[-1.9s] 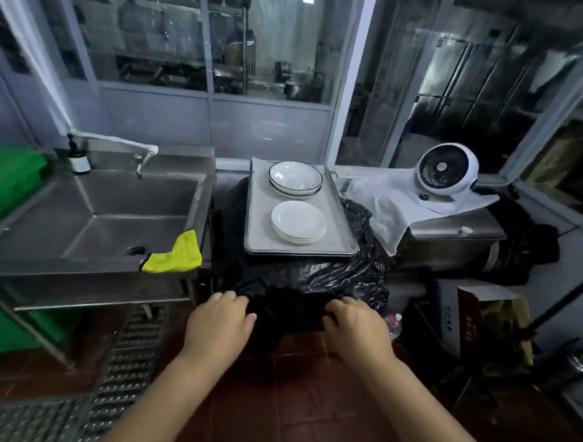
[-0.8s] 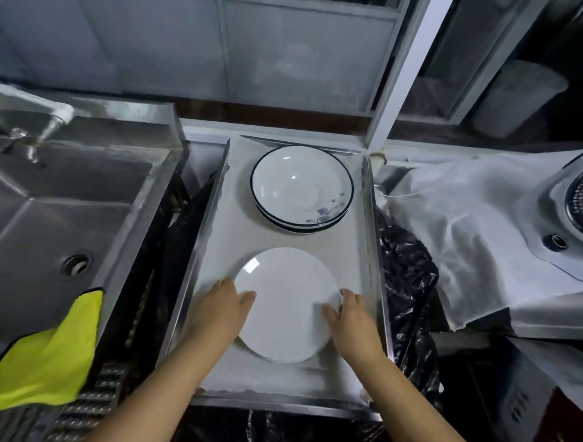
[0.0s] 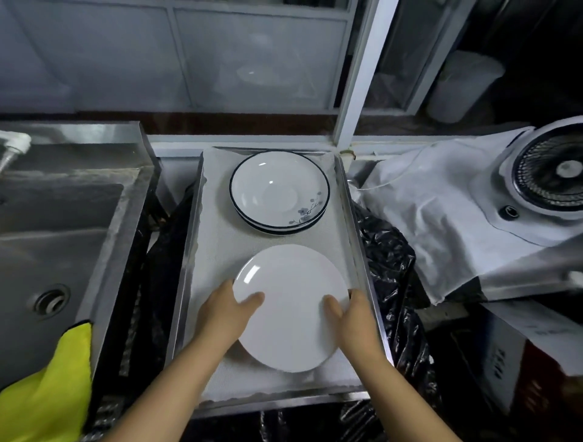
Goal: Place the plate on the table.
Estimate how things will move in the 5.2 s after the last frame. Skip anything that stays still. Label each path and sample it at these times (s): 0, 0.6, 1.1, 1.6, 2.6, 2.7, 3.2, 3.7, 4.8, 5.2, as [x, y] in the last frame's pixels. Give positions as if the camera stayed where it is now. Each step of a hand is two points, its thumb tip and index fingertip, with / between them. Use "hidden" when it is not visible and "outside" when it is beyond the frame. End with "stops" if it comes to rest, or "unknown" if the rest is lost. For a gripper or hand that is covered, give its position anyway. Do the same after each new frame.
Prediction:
stack of plain white plates: [291, 307] outside hidden hidden hidden hidden hidden hidden hidden hidden
left hand: [260, 290]/[245, 286] outside/[374, 437] unknown
right hand: [328, 294]/[337, 296] outside unknown

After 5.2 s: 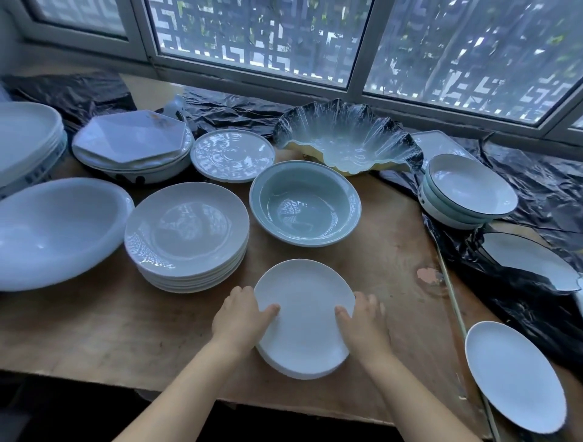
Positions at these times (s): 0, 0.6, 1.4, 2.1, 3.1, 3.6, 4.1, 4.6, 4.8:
left hand: [276, 298]/[255, 296] outside unknown
right hand: [340, 302]/[353, 296] [173, 400]/[170, 399] unknown

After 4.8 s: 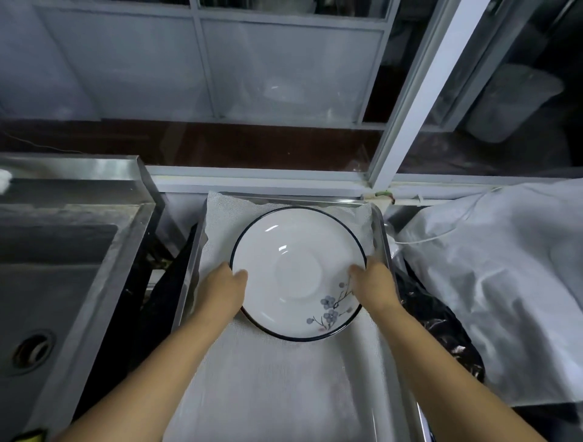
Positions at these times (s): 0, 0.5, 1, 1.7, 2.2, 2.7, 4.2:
stack of black-rimmed floral bowls: [298, 273] [294, 416] hidden hidden hidden hidden hidden
left hand: [240, 269]/[238, 279] [208, 373]/[204, 384] outside unknown
right hand: [356, 268]/[355, 273] outside unknown

